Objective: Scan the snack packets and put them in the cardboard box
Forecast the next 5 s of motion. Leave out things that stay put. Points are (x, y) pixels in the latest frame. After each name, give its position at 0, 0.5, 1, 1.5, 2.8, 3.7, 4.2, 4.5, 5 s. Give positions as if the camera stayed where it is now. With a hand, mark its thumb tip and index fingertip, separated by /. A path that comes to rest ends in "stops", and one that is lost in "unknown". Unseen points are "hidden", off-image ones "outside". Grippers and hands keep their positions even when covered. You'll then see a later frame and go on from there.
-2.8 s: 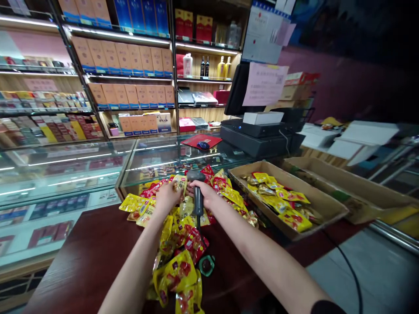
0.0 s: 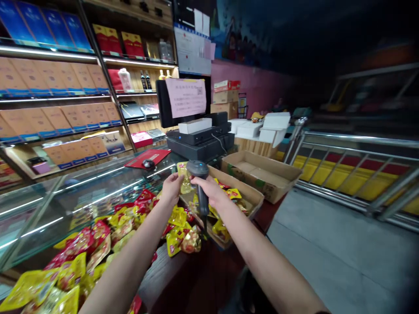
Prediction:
gray handheld barcode scanner: (200, 183) (211, 189) (139, 246) (134, 256) (137, 226) (128, 262) (127, 258) (128, 258) (131, 239)
pale gold snack packet: (115, 261) (115, 261) (115, 261) (120, 261) (117, 218) (110, 226) (110, 225) (112, 225) (120, 230)
left hand: (185, 174)/(183, 172) (188, 182)/(185, 178) (111, 245)/(114, 237) (112, 254)/(117, 247) (119, 229)/(123, 222) (104, 223)/(109, 221) (104, 224)/(110, 220) (104, 223)/(110, 219) (110, 224)/(117, 222)
right hand: (191, 181)/(190, 179) (204, 186)/(202, 182) (128, 249)/(128, 244) (124, 256)/(124, 249) (130, 223)/(126, 218) (117, 271)/(117, 268) (116, 268)/(118, 269) (116, 268)/(120, 270) (120, 242)/(120, 233)

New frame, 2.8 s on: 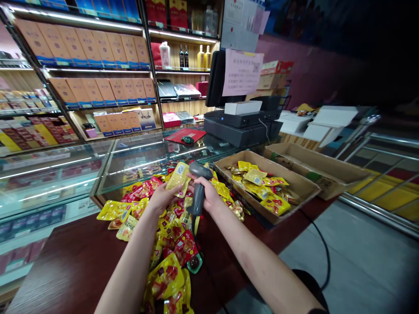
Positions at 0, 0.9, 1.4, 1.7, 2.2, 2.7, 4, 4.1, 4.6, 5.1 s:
gray handheld barcode scanner: (199, 186) (194, 210) (190, 209) (190, 209) (195, 195) (224, 185) (207, 247) (201, 255) (197, 253) (195, 247)
pale gold snack packet: (178, 177) (172, 182) (171, 182) (172, 182) (176, 188) (192, 183) (241, 174) stops
yellow snack packet with red picture: (166, 277) (166, 277) (166, 277) (166, 277) (166, 277) (166, 277) (166, 277) (164, 280) (164, 266) (164, 250)
left hand: (183, 185)/(181, 182) (171, 177)/(171, 178) (170, 178)/(171, 177) (170, 177)/(171, 177) (173, 180)/(175, 181) (191, 177)/(192, 175) (159, 267)/(162, 253) (159, 289)/(164, 266) (156, 280)/(166, 266) (155, 274)/(164, 256)
right hand: (194, 182)/(189, 177) (186, 214)/(185, 213) (182, 213)/(183, 215) (181, 213)/(184, 216) (187, 194)/(184, 189) (217, 180)/(212, 178) (197, 260)/(190, 248) (192, 272)/(184, 258) (187, 271)/(181, 254) (195, 268)/(182, 247)

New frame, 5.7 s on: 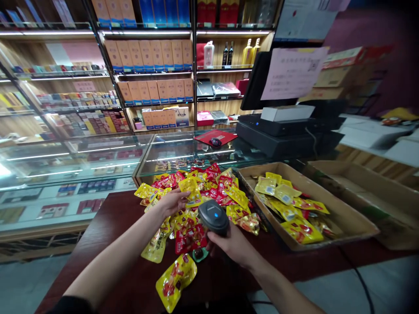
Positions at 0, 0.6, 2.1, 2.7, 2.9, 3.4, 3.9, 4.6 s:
gray handheld barcode scanner: (214, 222) (198, 194) (241, 180) (332, 190) (274, 189) (201, 212) (190, 225) (216, 204)
yellow snack packet with red picture: (191, 191) (190, 166) (218, 172) (290, 187) hidden hidden hidden hidden
bright yellow snack packet: (163, 214) (163, 214) (163, 214) (163, 214) (163, 214) (163, 214) (166, 214) (194, 191)
left hand: (191, 194)/(186, 191) (192, 167)/(189, 165) (217, 171)/(214, 171) (274, 172)/(272, 173) (228, 175)/(229, 176) (166, 199)/(170, 196) (161, 216)/(159, 207) (195, 190)/(189, 193)
right hand: (205, 234)/(207, 232) (191, 198)/(193, 201) (232, 168)/(234, 169) (320, 179)/(325, 181) (267, 182)/(266, 179) (194, 209)/(192, 205) (180, 217)/(179, 215) (206, 203)/(206, 199)

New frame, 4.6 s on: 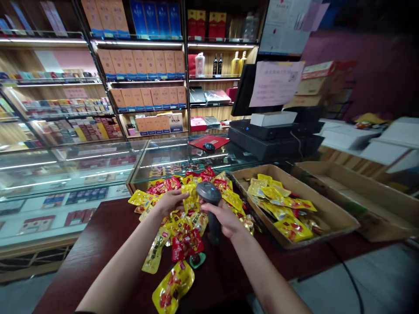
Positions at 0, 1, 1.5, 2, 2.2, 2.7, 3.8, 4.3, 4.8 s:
gray handheld barcode scanner: (211, 207) (202, 204) (201, 202) (203, 202) (211, 195) (247, 189) (209, 200) (193, 206) (200, 198)
bright yellow snack packet: (190, 194) (190, 177) (190, 178) (193, 182) (194, 184) (225, 183) hidden hidden hidden
small shiny gold snack packet: hidden hidden hidden hidden hidden hidden hidden (178, 196) (179, 187)
left hand: (191, 194)/(185, 197) (192, 174)/(187, 175) (191, 175)/(187, 175) unknown
right hand: (202, 206)/(201, 202) (194, 207)/(198, 210) (193, 206)/(196, 209) (195, 204)/(197, 206) (204, 193)/(203, 191) (240, 180)/(239, 179) (203, 195)/(201, 192) (187, 201)/(186, 198) (193, 194)/(192, 189)

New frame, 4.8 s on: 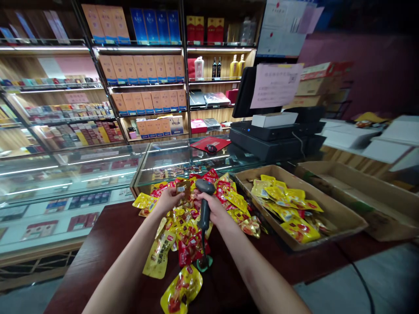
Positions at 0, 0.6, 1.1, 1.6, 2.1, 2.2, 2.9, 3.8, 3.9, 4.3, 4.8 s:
gray handheld barcode scanner: (205, 201) (214, 201) (211, 201) (211, 202) (219, 197) (221, 197) (216, 201) (209, 207) (202, 210) (184, 225) (194, 211)
small shiny gold snack packet: (183, 189) (197, 189) (196, 181) (197, 179) (198, 193) (198, 193) hidden hidden hidden hidden hidden
pale gold snack packet: hidden hidden hidden hidden hidden hidden hidden (156, 223) (156, 223) (162, 222) (169, 199)
left hand: (186, 195)/(186, 195) (200, 197)/(196, 194) (199, 187)/(196, 184) (200, 187)/(199, 184) (197, 192)/(194, 192) (196, 191)/(194, 192) (268, 177)/(270, 179) (175, 188)/(177, 188) (171, 195)/(172, 193) (168, 228)/(164, 212) (170, 190)/(169, 195)
right hand: (198, 196)/(197, 191) (208, 196)/(206, 191) (201, 202)/(202, 206) (202, 203)/(203, 209) (213, 190)/(210, 188) (215, 189)/(211, 187) unknown

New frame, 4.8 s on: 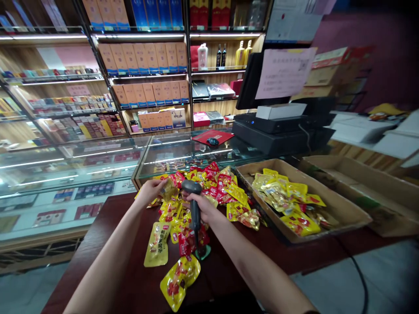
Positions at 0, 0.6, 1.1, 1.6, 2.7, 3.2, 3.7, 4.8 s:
gray handheld barcode scanner: (194, 202) (217, 189) (221, 187) (216, 204) (224, 198) (284, 179) (295, 180) (226, 222)
pale gold snack packet: (170, 190) (197, 179) (199, 185) (199, 173) (204, 183) (253, 177) (259, 183) (259, 183)
left hand: (170, 182)/(170, 187) (193, 176)/(192, 176) (204, 182)/(202, 180) (204, 171)/(199, 169) (208, 178)/(203, 177) (257, 169)/(255, 170) (261, 169)/(257, 170) (206, 213)/(205, 203)
right hand: (187, 198)/(185, 193) (211, 184)/(209, 179) (213, 187)/(212, 184) (206, 204)/(209, 207) (215, 196)/(214, 191) (274, 173)/(271, 170) (283, 174)/(280, 172) (217, 216)/(216, 210)

